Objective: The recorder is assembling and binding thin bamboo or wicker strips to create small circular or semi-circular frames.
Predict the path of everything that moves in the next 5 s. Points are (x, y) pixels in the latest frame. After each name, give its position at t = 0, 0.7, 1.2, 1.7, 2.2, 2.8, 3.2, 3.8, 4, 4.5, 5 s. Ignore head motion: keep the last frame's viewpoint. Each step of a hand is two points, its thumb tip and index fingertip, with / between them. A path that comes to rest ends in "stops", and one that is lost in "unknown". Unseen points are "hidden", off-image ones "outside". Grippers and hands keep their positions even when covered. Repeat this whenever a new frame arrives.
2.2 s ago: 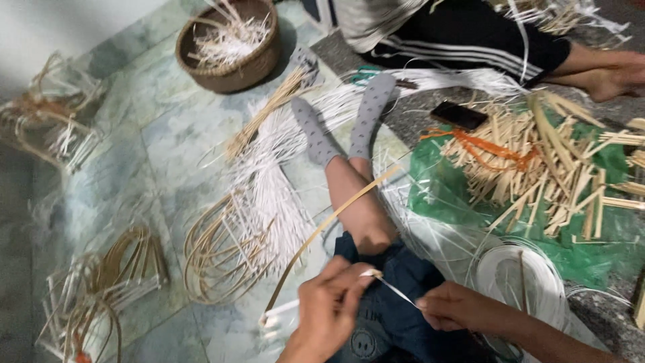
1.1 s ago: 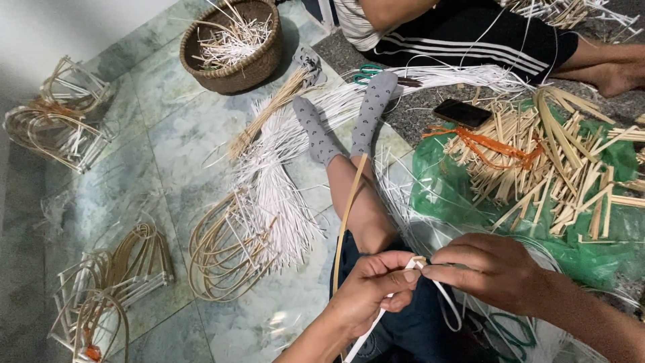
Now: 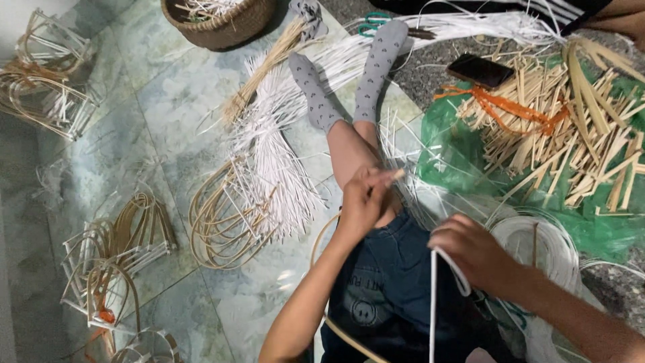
bamboo strip frame with white crossbar: (338, 328) (286, 333) (281, 337) (281, 345) (282, 343) (276, 345) stops
white binding strip: (456, 270) (416, 294) (420, 298) (417, 297) (417, 298) (417, 298) (418, 300) (416, 277) (429, 278) (422, 245) (409, 311)
left hand: (385, 181)/(393, 169) (376, 274)/(383, 266) (403, 308)/(390, 283) (392, 300)/(396, 293) (402, 310)/(404, 307) (407, 319)/(395, 301) (407, 320)/(396, 304) (391, 315)/(397, 296) (386, 310)/(395, 290) (382, 311)/(400, 284) (382, 313)/(400, 285)
right hand: (435, 256)/(432, 245) (397, 279)/(393, 266) (402, 282)/(403, 276) (395, 286)/(397, 282) (394, 287)/(396, 282) (393, 290)/(395, 284) (398, 286)/(397, 283) (400, 273)/(406, 277) (411, 277)/(419, 281) (438, 263)/(437, 251) (416, 322)/(415, 318)

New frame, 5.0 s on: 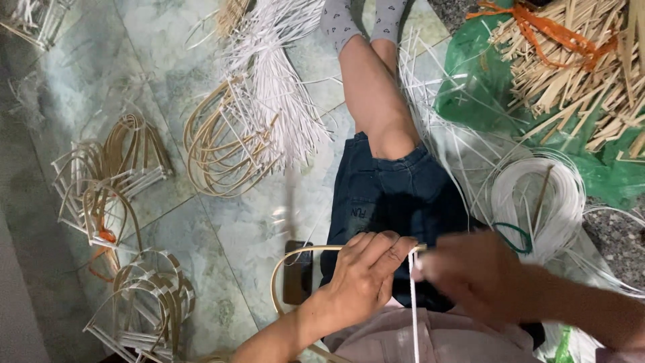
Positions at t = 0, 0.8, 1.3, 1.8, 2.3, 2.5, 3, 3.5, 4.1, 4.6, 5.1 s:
bamboo strip frame with white crossbar: (275, 294) (306, 331) (383, 281) (298, 287) (290, 292) (284, 290) (302, 296) (305, 294) (309, 318) (312, 325) (304, 317)
white binding strip: (417, 262) (437, 209) (428, 258) (406, 223) (463, 228) (473, 257) (425, 181) (404, 201) (421, 209) (417, 191) (422, 172)
left hand: (388, 264)/(412, 238) (388, 210)/(398, 200) (396, 225)/(407, 215) (381, 215)/(392, 205) (387, 245)/(406, 231) (382, 230)/(394, 216) (371, 198)/(379, 187) (388, 208)/(399, 195) (362, 173)/(365, 161) (380, 179)/(386, 169) (380, 180)/(388, 168)
right hand: (426, 275)/(423, 269) (423, 214)/(414, 186) (409, 215)/(408, 206) (430, 242)/(416, 229) (423, 191)/(418, 206) (433, 222)/(445, 237) (467, 213)/(463, 184) (412, 207)/(409, 199) (462, 239)/(454, 226) (451, 203)/(442, 199) (436, 183)/(435, 175)

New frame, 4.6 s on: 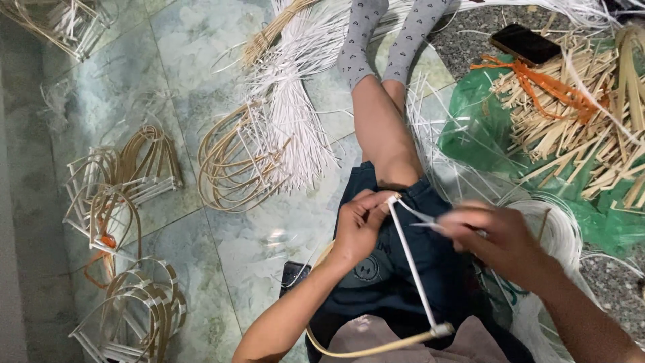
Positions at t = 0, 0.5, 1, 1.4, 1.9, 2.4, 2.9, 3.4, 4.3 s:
bamboo strip frame with white crossbar: (312, 338) (307, 328) (307, 329) (322, 323) (315, 324) (320, 331) (329, 311) (404, 295) (415, 311)
white binding strip: (423, 219) (429, 201) (404, 209) (431, 196) (401, 207) (427, 189) (430, 210) (434, 231) (434, 240)
left hand: (389, 204)/(395, 195) (390, 204)/(398, 194) (411, 217)/(419, 209) (410, 205)/(417, 198) (413, 211)/(419, 205) (398, 199)/(406, 188) (398, 211)/(410, 197) (414, 231)/(427, 222) (451, 279)/(473, 279)
right hand: (454, 233)/(445, 228) (442, 212)/(441, 205) (424, 220)/(413, 201) (451, 222)/(448, 219) (414, 208)/(414, 193) (454, 188)/(437, 164) (453, 238)/(453, 240) (476, 219)/(464, 218) (355, 165)/(363, 161)

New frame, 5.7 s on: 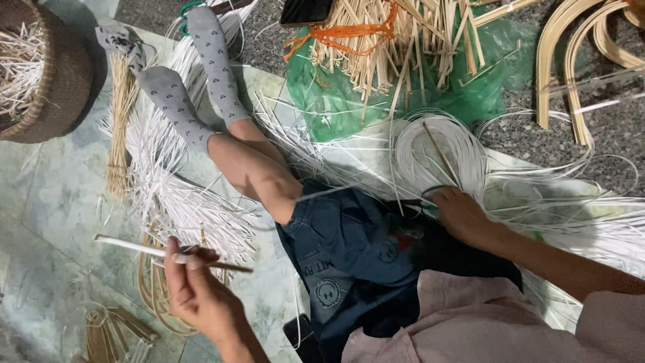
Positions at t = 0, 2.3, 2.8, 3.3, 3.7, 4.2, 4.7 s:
bunch of bamboo arch frames: (171, 287) (180, 280) (176, 283) (192, 357) (232, 342) (219, 330) outside
left hand: (193, 257)/(176, 241) (225, 283)/(200, 274) (214, 284)/(201, 280) outside/(161, 347) (191, 353)/(200, 328) (246, 350)/(232, 325) outside

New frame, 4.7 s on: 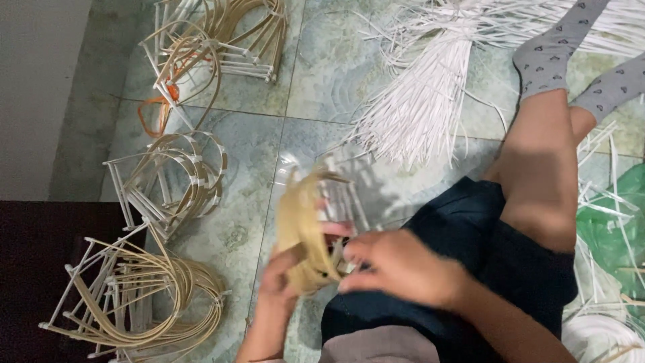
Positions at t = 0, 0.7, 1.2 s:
bunch of bamboo arch frames: (312, 232) (279, 215) (352, 197)
short white tying strip: hidden (360, 165) (401, 200)
left hand: (297, 255)/(322, 200) (279, 215)/(297, 207) (370, 225)/(375, 206)
right hand: (345, 285)/(351, 262) (379, 182)/(386, 182) (419, 210)/(433, 221)

